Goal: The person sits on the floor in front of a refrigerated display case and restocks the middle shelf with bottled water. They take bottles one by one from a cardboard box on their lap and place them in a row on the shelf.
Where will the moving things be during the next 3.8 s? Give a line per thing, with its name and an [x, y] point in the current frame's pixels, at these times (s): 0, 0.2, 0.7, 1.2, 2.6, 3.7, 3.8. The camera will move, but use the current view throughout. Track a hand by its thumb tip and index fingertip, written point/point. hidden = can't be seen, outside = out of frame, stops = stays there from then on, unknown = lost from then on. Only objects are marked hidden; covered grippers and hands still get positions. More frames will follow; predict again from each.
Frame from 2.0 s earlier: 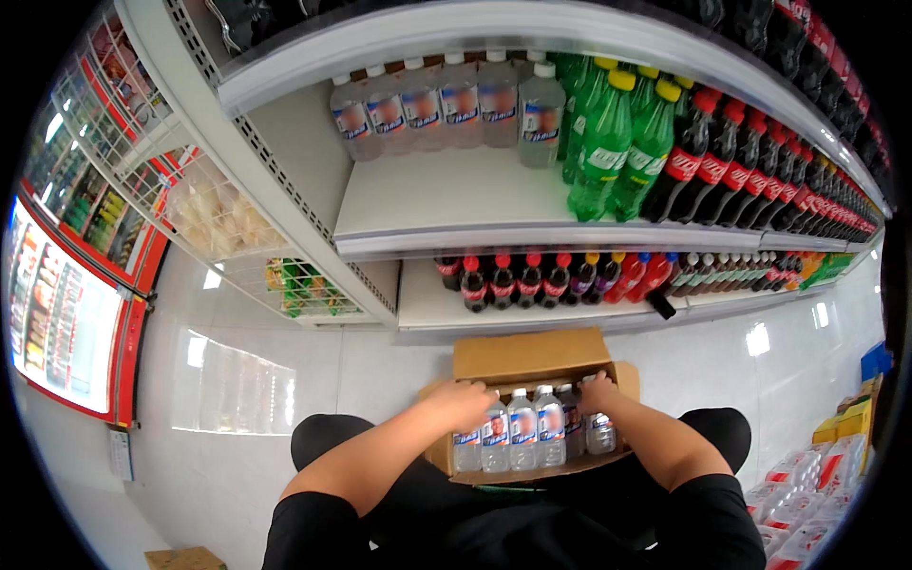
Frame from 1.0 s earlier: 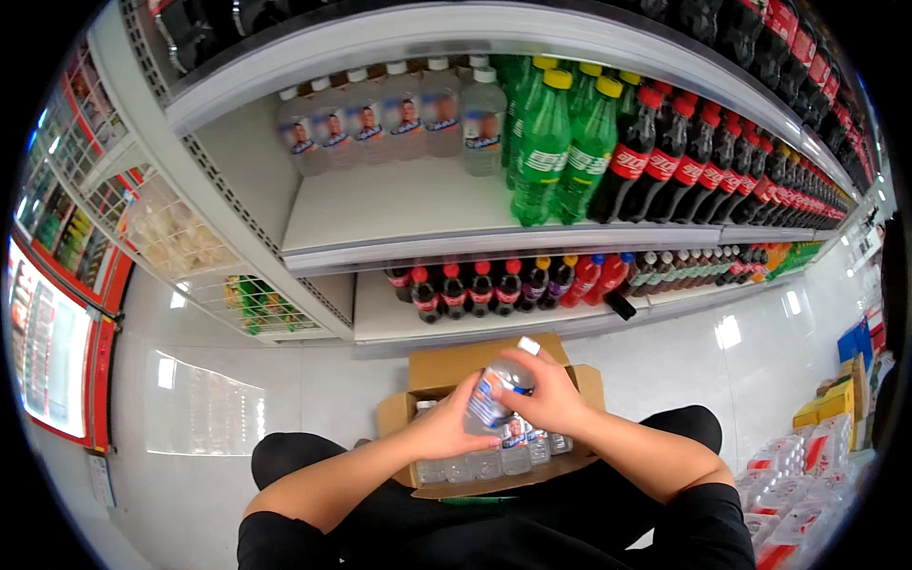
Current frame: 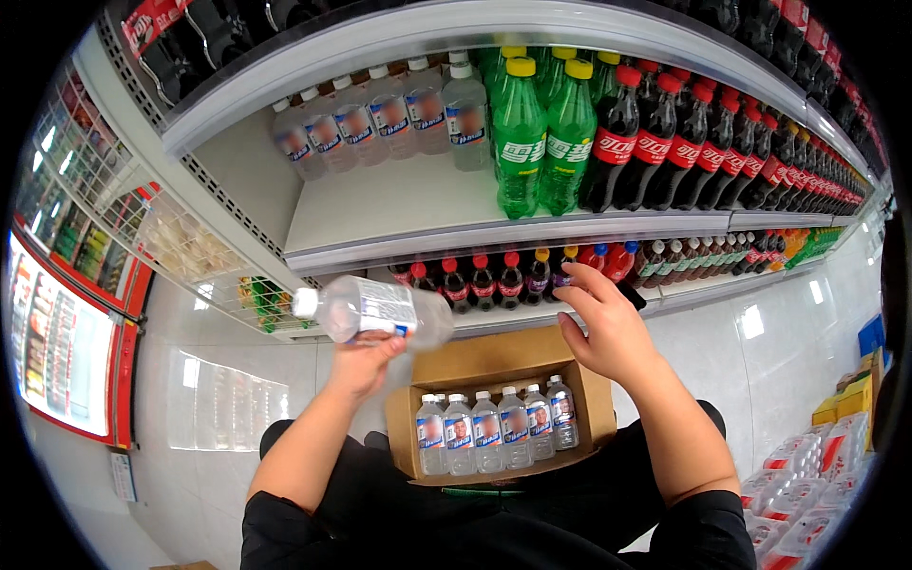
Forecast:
clear water bottle with blue label: [378, 312] [352, 245] [418, 139] [419, 123] [432, 124] stops
clear water bottle with blue label: hidden hidden hidden hidden [515, 430] [487, 376] [485, 372]
left hand: [402, 340]/[388, 305] [386, 266]/[366, 239] [430, 160]/[420, 135] [425, 151]/[404, 136] [466, 422]/[467, 404] [497, 431]/[491, 383] [494, 427]/[490, 379]
right hand: [567, 321]/[563, 294] [567, 314]/[564, 287] [572, 301]/[569, 275] [554, 313]/[552, 289] [503, 427]/[512, 399] [507, 401]/[492, 353] [510, 401]/[493, 352]

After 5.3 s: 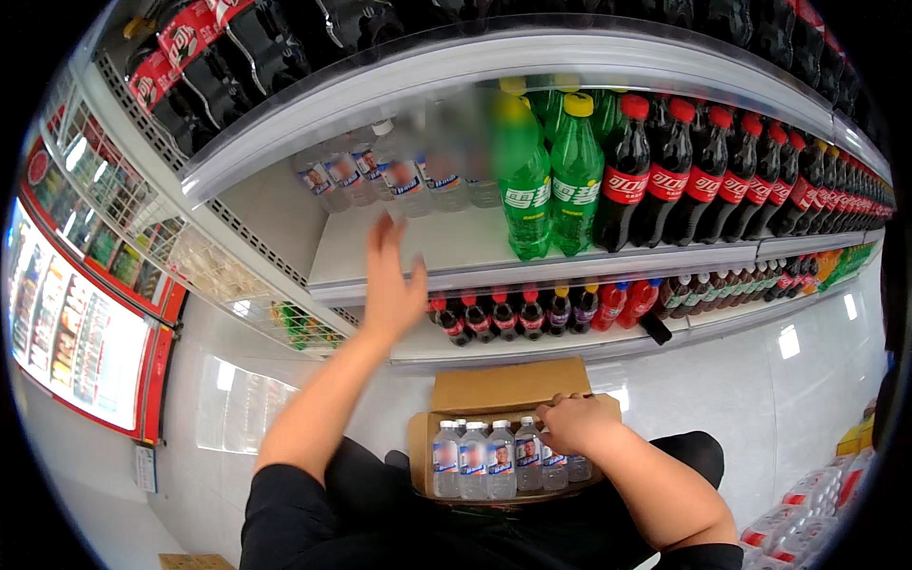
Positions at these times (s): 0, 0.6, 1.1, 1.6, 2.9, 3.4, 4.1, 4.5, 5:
clear water bottle with blue label: hidden hidden [523, 458] [529, 460] [429, 356] [315, 246] [357, 180] stops
left hand: [419, 264]/[405, 229] [471, 446]/[469, 429] [475, 454]/[476, 435] [474, 449]/[475, 433] [440, 388]/[443, 357] [362, 265]/[340, 253] [375, 207]/[364, 199] [395, 269]/[372, 234] [467, 443]/[468, 427]
right hand: [548, 436]/[550, 419] [508, 479]/[497, 451] [513, 475]/[507, 452] [521, 457]/[529, 438] [494, 416]/[481, 383] [570, 315]/[559, 280] [564, 332]/[545, 280] [566, 344]/[550, 297] [542, 459]/[539, 440]

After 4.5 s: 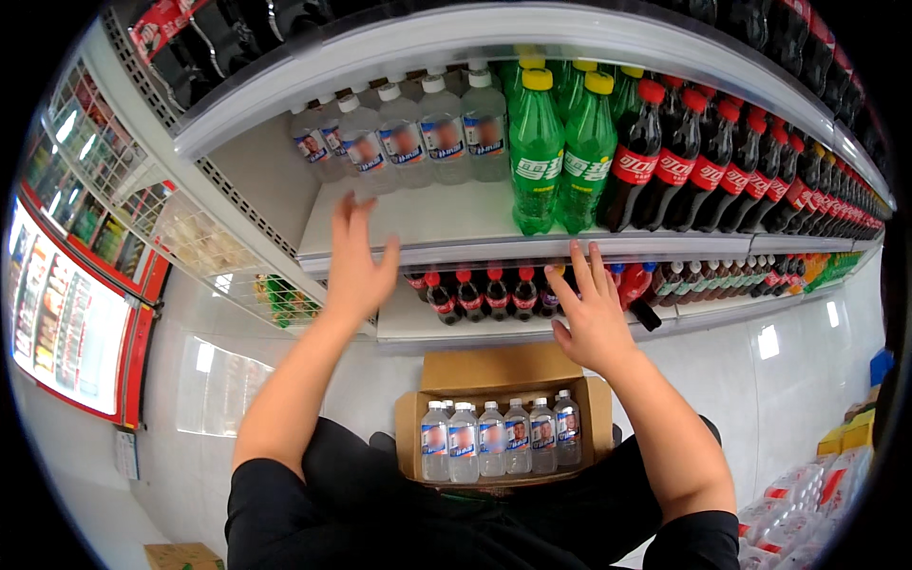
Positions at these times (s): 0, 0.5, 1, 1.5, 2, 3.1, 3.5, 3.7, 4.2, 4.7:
clear water bottle with blue label: [463, 445] [463, 445] [463, 445] [461, 446] [464, 445] [460, 353] [433, 335] [368, 277] [302, 242] [318, 178]
left hand: [394, 240]/[372, 202] [457, 424]/[459, 407] [464, 435]/[470, 408] [467, 422]/[475, 407] [491, 440]/[487, 425] [463, 354]/[468, 338] [441, 336]/[450, 312] [394, 292]/[387, 263] [338, 245]/[294, 223] [330, 185]/[320, 171]
right hand: [565, 323]/[552, 274] [536, 441]/[532, 421] [520, 432]/[515, 413] [527, 429]/[522, 409] [523, 435]/[516, 415] [490, 394]/[491, 352] [517, 343]/[503, 324] [553, 301]/[543, 287] [555, 304]/[551, 249] [555, 311]/[549, 247]

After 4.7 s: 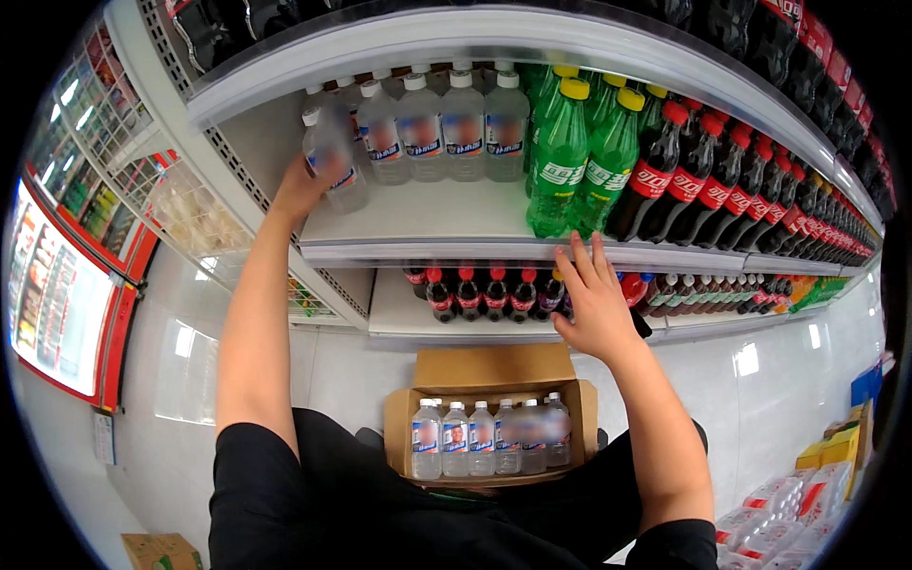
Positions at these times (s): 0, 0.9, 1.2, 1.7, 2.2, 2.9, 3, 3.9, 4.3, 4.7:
clear water bottle with blue label: [332, 161] [346, 142] stops
clear water bottle with blue label: [425, 440] [425, 440] [425, 440] [425, 442] [439, 448] [470, 415] [465, 405] [317, 246] [309, 228] [308, 174]
left hand: [343, 169]/[334, 154] [460, 403]/[461, 384] [452, 461]/[458, 443] [442, 429]/[440, 414] [465, 431]/[457, 421] [460, 385]/[472, 381] [446, 364]/[459, 362] [303, 256]/[300, 252] [322, 243]/[289, 212] [317, 190]/[290, 156]
right hand: [560, 313]/[561, 250] [549, 352]/[542, 303] [526, 446]/[520, 422] [527, 418]/[524, 396] [523, 430]/[522, 410] [486, 450]/[489, 406] [480, 438]/[481, 399] [507, 372]/[500, 361] [500, 393]/[496, 380] [513, 423]/[509, 399]

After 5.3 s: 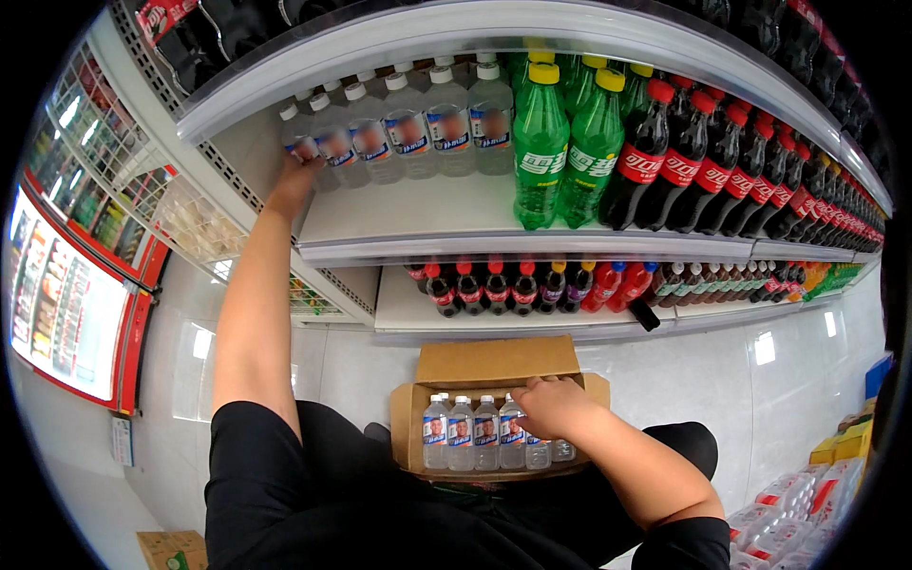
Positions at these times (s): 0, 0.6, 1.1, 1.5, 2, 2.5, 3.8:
clear water bottle with blue label: hidden hidden [541, 433] [544, 434] [545, 436] [534, 428] [426, 160]
left hand: [320, 160]/[309, 144] [456, 416]/[462, 404] [444, 426]/[446, 412] [441, 424]/[445, 407] [450, 423]/[456, 405] [463, 439]/[477, 415] [447, 196]/[434, 167]
right hand: [525, 424]/[525, 399] [537, 427]/[539, 407] [544, 421]/[545, 399] [540, 421]/[543, 394] [544, 420]/[551, 410] [534, 433]/[545, 416] [536, 370]/[535, 365]

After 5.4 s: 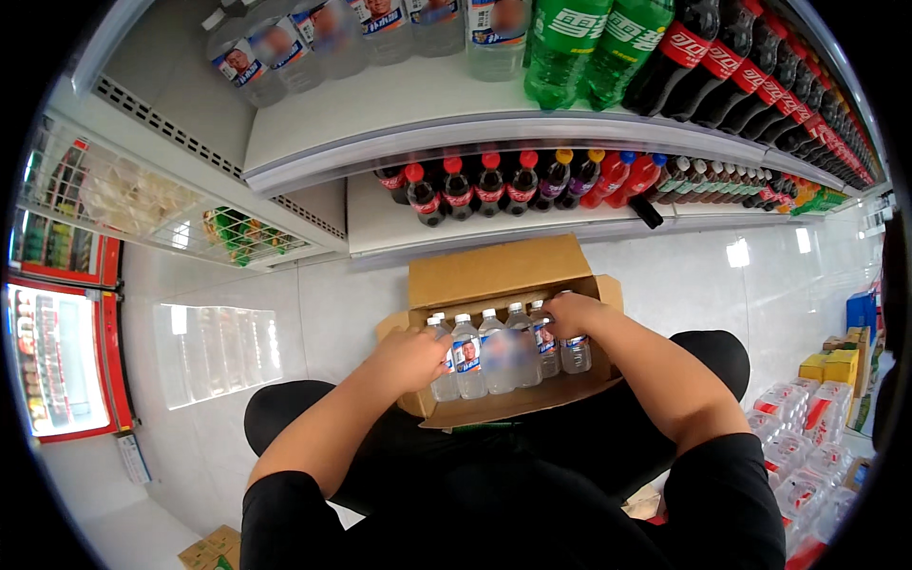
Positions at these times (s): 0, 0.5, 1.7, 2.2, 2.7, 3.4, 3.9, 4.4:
clear water bottle with blue label: [574, 342] [574, 343] [522, 343] [471, 294] [464, 42] [504, 39] stops
left hand: [441, 367]/[441, 348] [444, 359]/[443, 338] [503, 376]/[509, 314] [474, 337]/[493, 282] [492, 93]/[463, 38] [493, 167]/[465, 93] [467, 350]/[477, 332] [461, 356]/[465, 343]
right hand: [548, 331]/[550, 317] [553, 321]/[557, 302] [540, 332]/[534, 313] [564, 279]/[551, 282] [544, 279]/[539, 284] [549, 310]/[544, 308] [538, 348]/[539, 337] [531, 370]/[510, 343]

